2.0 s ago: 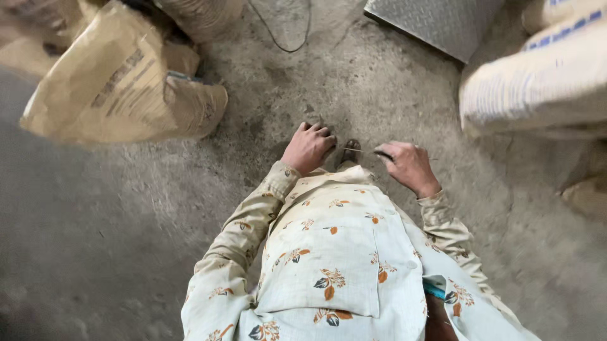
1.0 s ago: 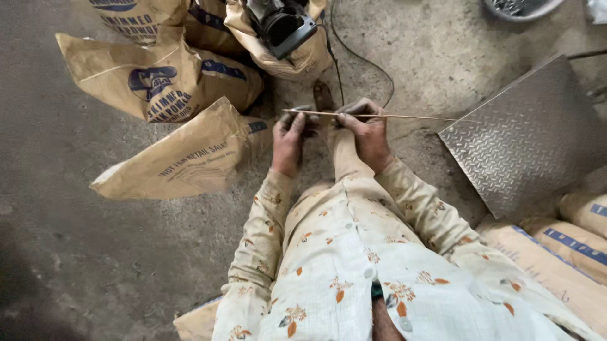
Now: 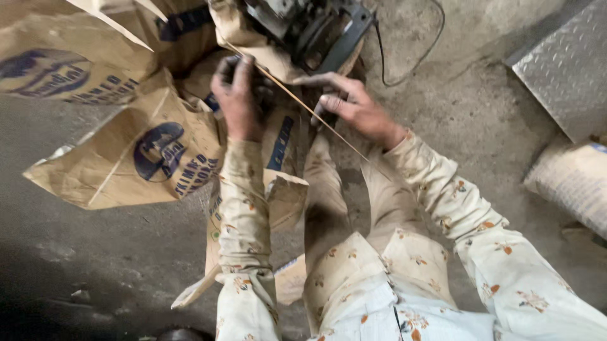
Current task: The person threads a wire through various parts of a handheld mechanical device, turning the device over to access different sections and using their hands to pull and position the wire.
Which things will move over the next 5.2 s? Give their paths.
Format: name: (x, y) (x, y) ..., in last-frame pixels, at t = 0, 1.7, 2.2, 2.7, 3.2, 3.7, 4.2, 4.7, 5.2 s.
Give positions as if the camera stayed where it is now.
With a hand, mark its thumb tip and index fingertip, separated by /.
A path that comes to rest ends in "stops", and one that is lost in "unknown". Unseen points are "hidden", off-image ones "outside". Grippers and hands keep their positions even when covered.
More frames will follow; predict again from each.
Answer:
grey handheld bag-stitching machine: (308, 27) (308, 27) (308, 27) (308, 27) (323, 10) (318, 6) (326, 16) (309, 34) (330, 15)
thin copper-coloured wire: (308, 109) hidden hidden hidden hidden hidden hidden (326, 90) hidden
left hand: (246, 58)/(248, 62) (345, 151)/(345, 142) (256, 79)/(250, 73) outside outside outside outside outside outside

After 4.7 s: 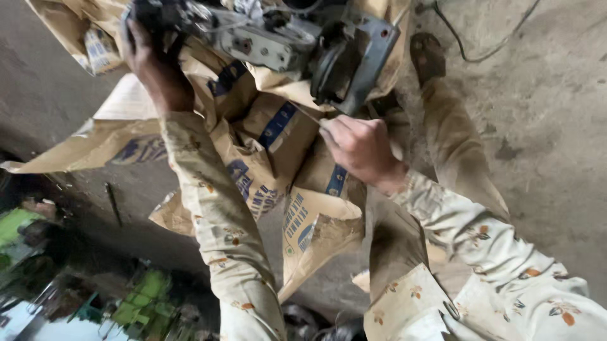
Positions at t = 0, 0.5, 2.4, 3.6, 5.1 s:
grey handheld bag-stitching machine: (289, 43) (299, 18) (299, 18) (299, 18) hidden
white thread: hidden hidden outside (215, 26) (217, 65)
left hand: (129, 21)/(125, 4) (147, 58)/(145, 31) outside (264, 80)/(251, 75) (254, 137)/(252, 126)
right hand: (323, 129)/(325, 124) (501, 116)/(507, 113) outside (555, 152)/(569, 141) unknown

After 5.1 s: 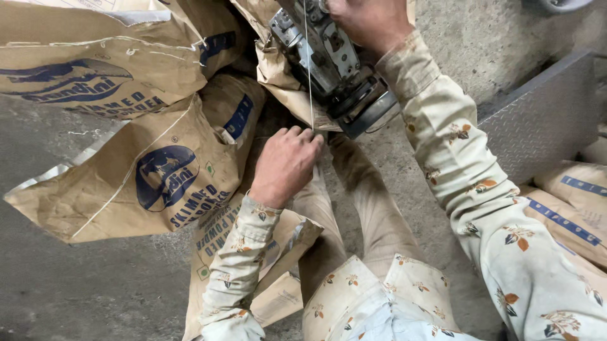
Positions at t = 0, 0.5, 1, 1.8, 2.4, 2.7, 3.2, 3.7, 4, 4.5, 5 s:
grey handheld bag-stitching machine: hidden (340, 62) (333, 63) (334, 61) (339, 61) (355, 26) stops
white thread: (309, 81) (311, 78) (327, 78) (309, 70) (306, 21) (306, 31) (295, 66) (300, 68) (304, 68) (311, 62) (302, 80)
left hand: (308, 156)/(314, 146) (301, 157)/(301, 144) (328, 141)/(333, 127) (304, 143)/(300, 118) (295, 50)/(288, 19) (304, 52)/(300, 41) (263, 69)/(259, 60) (301, 79)/(292, 72) (306, 82)/(297, 77) (281, 81)/(271, 60) (289, 79)/(269, 49)

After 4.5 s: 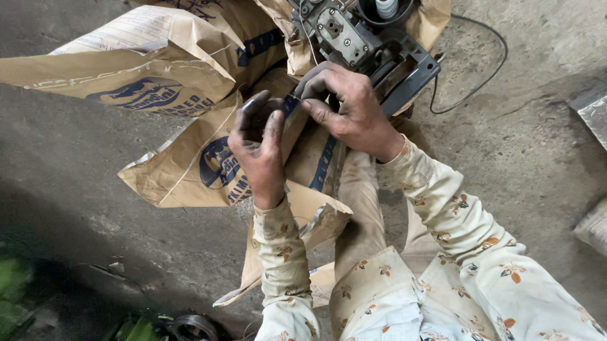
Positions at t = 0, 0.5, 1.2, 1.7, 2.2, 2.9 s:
white thread: (302, 99) (300, 111) (297, 117) (296, 120) (295, 123) (296, 128)
left hand: (282, 114)/(272, 96) (289, 111)/(268, 87) (232, 137)/(243, 151) (269, 123)/(278, 114) (271, 125)/(281, 117) (280, 130)/(284, 125)
right hand: (304, 104)/(309, 95) (299, 117)/(303, 101) (306, 118)/(309, 111) (304, 120)/(308, 113) (304, 124)/(304, 116) (304, 129)/(303, 121)

